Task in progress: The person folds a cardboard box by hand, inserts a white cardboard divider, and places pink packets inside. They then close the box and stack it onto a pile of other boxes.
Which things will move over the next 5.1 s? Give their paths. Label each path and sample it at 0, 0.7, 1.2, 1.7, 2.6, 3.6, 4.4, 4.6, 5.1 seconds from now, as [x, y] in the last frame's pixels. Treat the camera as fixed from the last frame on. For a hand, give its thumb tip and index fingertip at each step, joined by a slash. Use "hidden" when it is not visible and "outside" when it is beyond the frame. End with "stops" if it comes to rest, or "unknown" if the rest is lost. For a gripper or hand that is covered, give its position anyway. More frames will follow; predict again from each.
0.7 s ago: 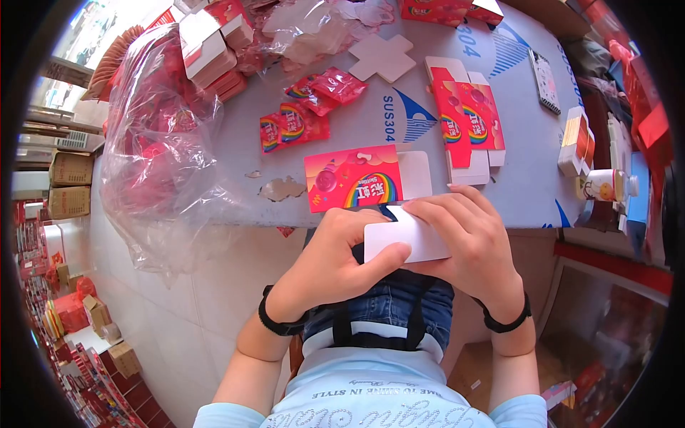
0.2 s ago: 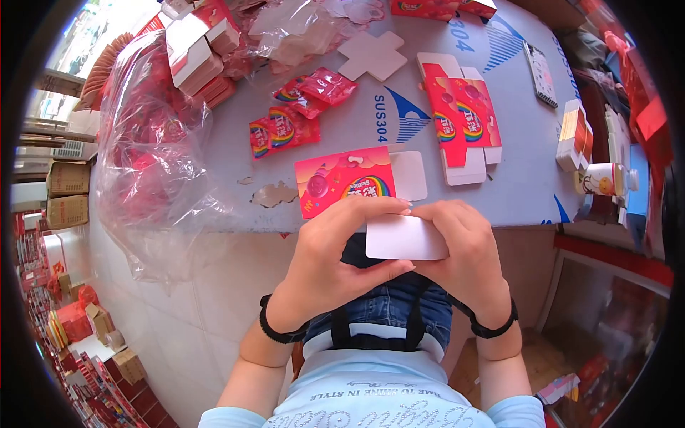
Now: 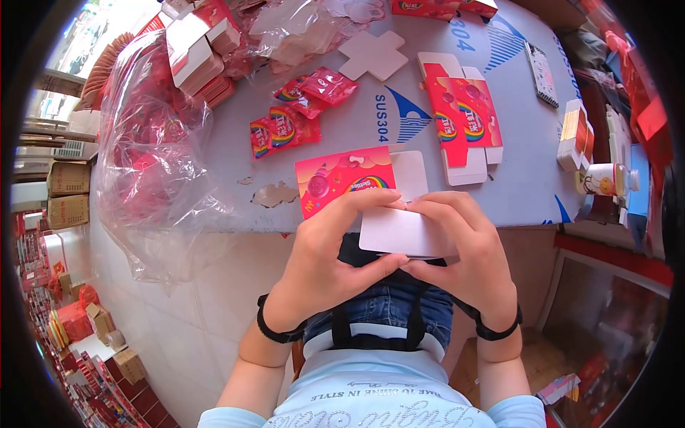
white cardboard divider: [405, 232] [420, 225] [419, 223] [405, 278] [393, 270] [390, 267] [403, 258] [403, 255] [405, 250]
left hand: [402, 258]/[394, 197] [396, 225]/[381, 182] [422, 251]/[404, 229] [427, 289]/[406, 279] [411, 279]/[399, 277] [406, 263]/[394, 270] [397, 293]/[413, 223] [395, 291]/[409, 239] [397, 273]/[403, 224]
right hand: [409, 261]/[418, 212] [429, 241]/[436, 233] [426, 242]/[432, 234] [414, 295]/[419, 279] [402, 305]/[403, 292] [403, 304]/[402, 291] [414, 296]/[407, 280] [410, 297]/[404, 277] [435, 291]/[402, 236]

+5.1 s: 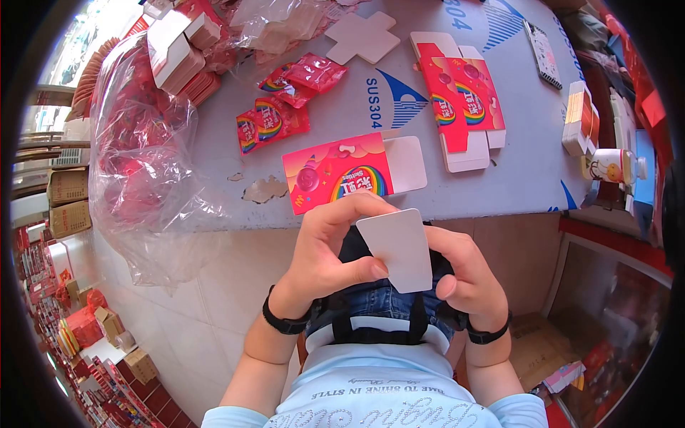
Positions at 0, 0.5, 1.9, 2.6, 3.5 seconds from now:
white cardboard divider: [399, 249] [410, 250] [413, 229] [411, 223] [409, 224]
left hand: [390, 275]/[396, 219] [402, 281]/[403, 220] [404, 238]/[378, 208] [399, 230]/[369, 202] [393, 218]/[378, 180]
right hand: [432, 296]/[397, 232] [427, 268]/[401, 228] [412, 248]/[440, 239] [413, 243]/[444, 240] [405, 284]/[431, 182]

